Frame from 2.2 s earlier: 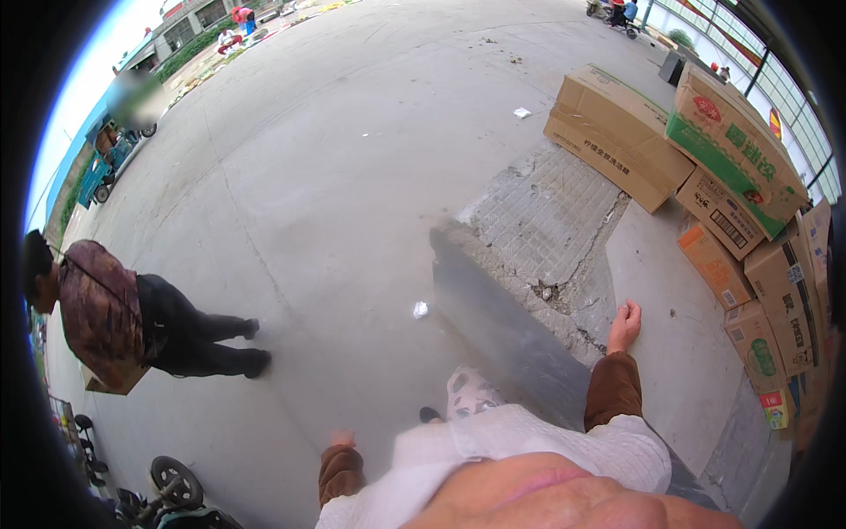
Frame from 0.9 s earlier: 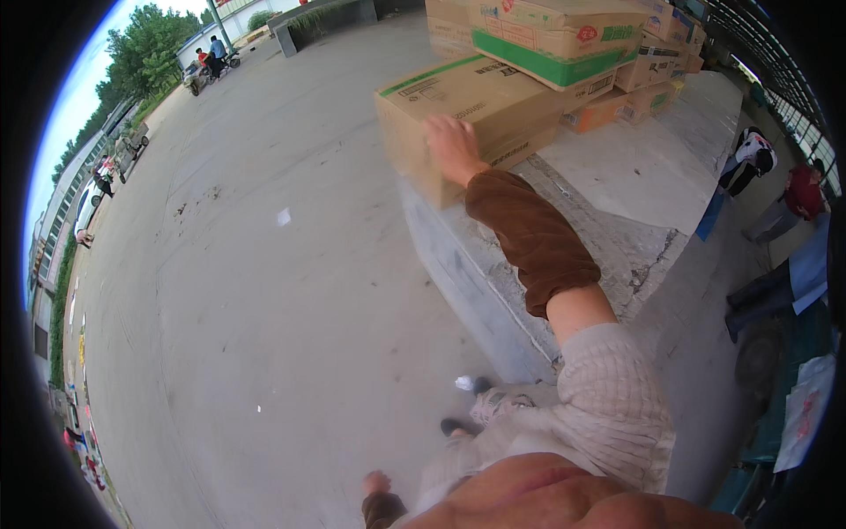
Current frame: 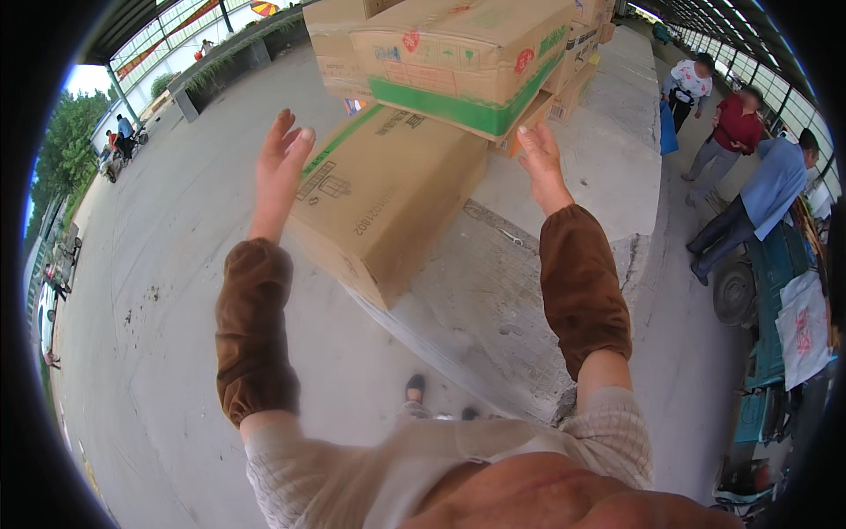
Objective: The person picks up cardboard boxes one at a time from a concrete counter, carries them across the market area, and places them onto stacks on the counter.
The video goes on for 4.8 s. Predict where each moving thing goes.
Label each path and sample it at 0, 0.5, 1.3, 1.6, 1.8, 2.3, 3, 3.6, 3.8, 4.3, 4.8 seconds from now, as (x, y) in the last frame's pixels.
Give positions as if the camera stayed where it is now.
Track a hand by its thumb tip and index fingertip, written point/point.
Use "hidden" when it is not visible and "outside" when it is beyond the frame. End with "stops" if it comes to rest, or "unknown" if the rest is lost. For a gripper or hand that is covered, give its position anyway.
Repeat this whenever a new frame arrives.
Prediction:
large cardboard box with green band and red logos: (463, 60) (460, 57) (608, 246) (578, 288) (562, 272) (540, 295) (546, 319) (565, 452) (570, 496) outside outside
left hand: (305, 132)/(286, 115) (364, 26)/(371, 36) (521, 251)/(515, 221) (488, 231)/(477, 213) (470, 230)/(455, 221) (448, 258)/(447, 245) (456, 249)/(461, 241) (557, 386)/(561, 382) (595, 447)/(597, 442) (618, 512)/(620, 507) (660, 517)/(659, 513)
right hand: (522, 130)/(539, 125) (555, 38)/(571, 51) (702, 318)/(693, 286) (555, 411)/(584, 377) (573, 405)/(569, 378) (641, 324)/(643, 317) (652, 346)/(648, 334) outside/(625, 519) outside outside outside

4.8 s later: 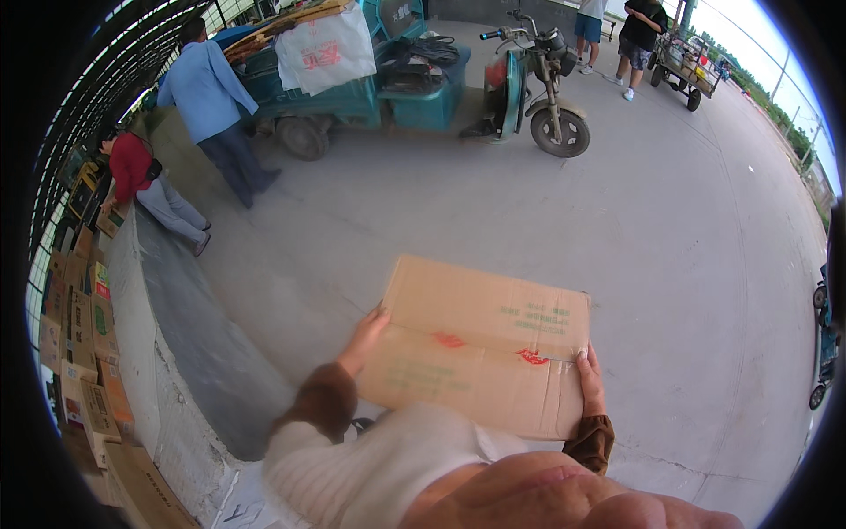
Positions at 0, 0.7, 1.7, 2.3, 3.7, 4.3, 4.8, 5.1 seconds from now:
large cardboard box with green band and red logos: (476, 346) (578, 194) (623, 116) (614, 79) (511, 19) (477, 8) (451, 4) (439, 2)
left hand: (386, 313)/(394, 304) (506, 175)/(505, 179) (591, 97)/(588, 100) (588, 69)/(584, 72) (497, 15)/(493, 19) (464, 8)/(461, 11) (436, 4)/(433, 7) (423, 2)/(421, 5)
right hand: (582, 351)/(581, 336) (639, 191)/(632, 189) (662, 125)/(659, 127) (641, 80)/(638, 82) (524, 16)/(520, 19) (488, 3)/(485, 5) outside/(463, 2) outside

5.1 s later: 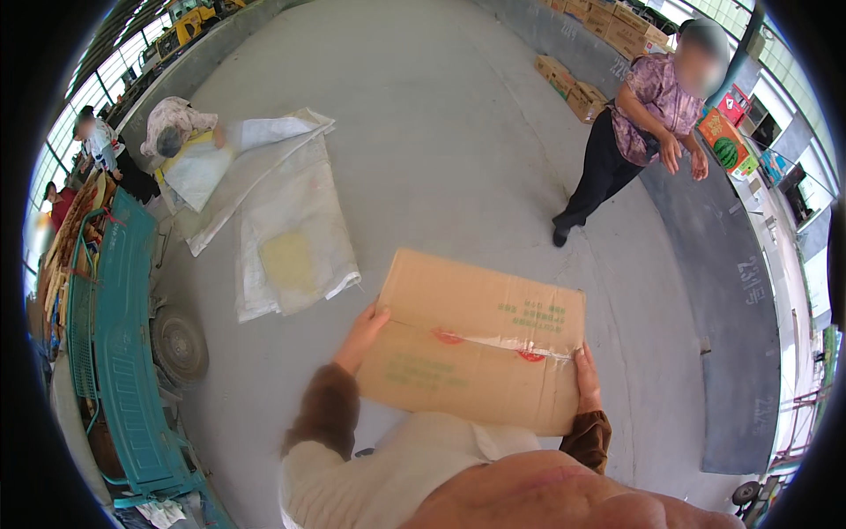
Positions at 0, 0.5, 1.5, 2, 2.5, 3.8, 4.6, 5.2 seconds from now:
large cardboard box with green band and red logos: (473, 341) (510, 145) (557, 60) (561, 46) (566, 40) (571, 64) (571, 70) (576, 74)
left hand: (388, 311)/(390, 299) (413, 172)/(414, 175) (511, 63)/(510, 69) (525, 48)/(524, 52) (535, 40)/(534, 44) (561, 65)/(561, 68) (557, 69)/(555, 66) (557, 80)/(554, 83)
right hand: (579, 348)/(577, 333) (569, 175)/(564, 172) (591, 93)/(590, 95) (588, 73)/(588, 76) (589, 63)/(588, 67) (578, 82)/(581, 87) (571, 93)/(576, 99) (552, 100)/(551, 105)

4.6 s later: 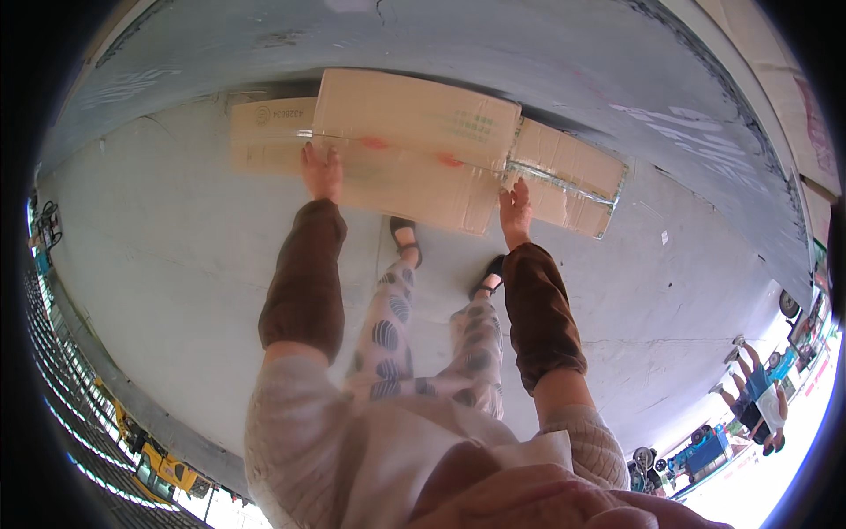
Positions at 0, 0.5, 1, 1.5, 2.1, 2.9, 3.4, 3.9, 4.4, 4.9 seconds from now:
large cardboard box with green band and red logos: (412, 149) (457, 154) (457, 154) (457, 154) hidden hidden hidden hidden hidden hidden
left hand: (333, 149)/(309, 140) (447, 243)/(442, 243) (467, 196)/(468, 199) (511, 198)/(499, 198) (607, 291)/(598, 282) (641, 417)/(641, 416) (627, 391)/(628, 389) (639, 418)/(638, 416) (636, 434)/(636, 433) (651, 435)/(650, 433)
right hand: (501, 192)/(520, 180) (540, 338)/(541, 332) (510, 341)/(510, 335) (512, 379)/(512, 373) (507, 408)/(505, 404) (523, 424)/(522, 421) (549, 459)/(547, 456) (568, 470)/(565, 466) (580, 473)/(578, 471) (604, 473)/(602, 470)

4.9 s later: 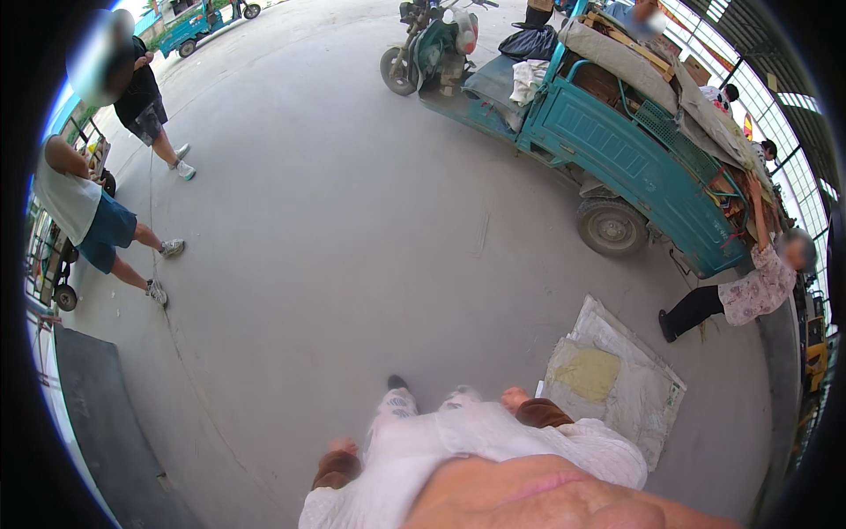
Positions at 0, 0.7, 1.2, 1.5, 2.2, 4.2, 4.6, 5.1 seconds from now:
left hand: (350, 423)/(351, 423) (313, 276)/(315, 280) (288, 186)/(289, 188) (304, 103)/(303, 107) (279, 104)/(278, 107) outside outside outside
right hand: (503, 397)/(503, 391) (447, 191)/(449, 192) (405, 160)/(406, 162) (393, 129)/(394, 132) (352, 61)/(355, 64) unknown

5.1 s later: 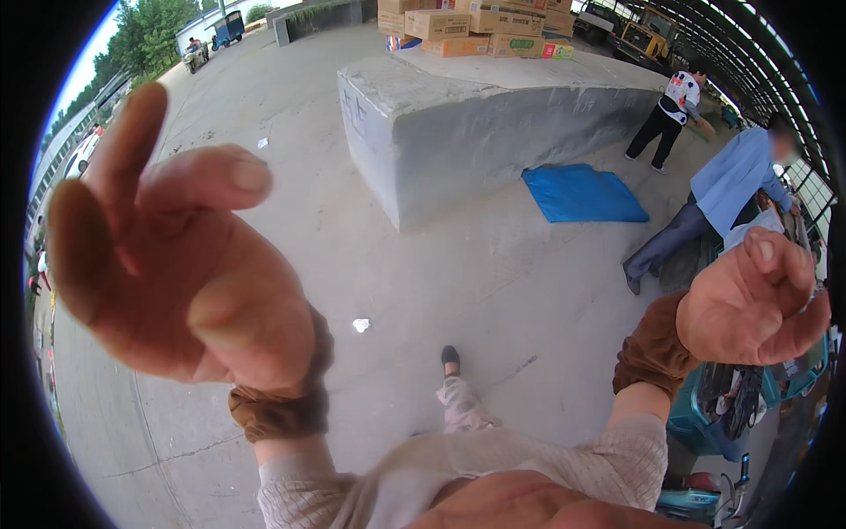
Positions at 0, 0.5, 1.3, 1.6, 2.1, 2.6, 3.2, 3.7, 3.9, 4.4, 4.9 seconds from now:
small brown cardboard box with black and blue print: (438, 24) (438, 24) (438, 24) (438, 24) (438, 24) (430, 25) (417, 53) (409, 69) (419, 85) (413, 75) (407, 70)
left hand: (311, 240)/(213, 149) (332, 369)/(329, 372) (326, 121)/(324, 123) (349, 87)/(348, 90) (392, 22)/(393, 26) (406, 17)/(412, 21) (394, 61)/(392, 50) (381, 67)/(394, 54) (373, 38)/(380, 36) (389, 53)/(396, 59) (384, 52)/(394, 52)
right hand: (754, 314)/(807, 281) (473, 202)/(481, 193) (411, 105)/(422, 99) (422, 66)/(435, 65) (426, 26)/(440, 32) (435, 19)/(443, 24) (451, 52)/(453, 54) (455, 65)/(457, 70) (452, 65)/(460, 74) (438, 63)/(447, 73) (417, 62)/(433, 68)

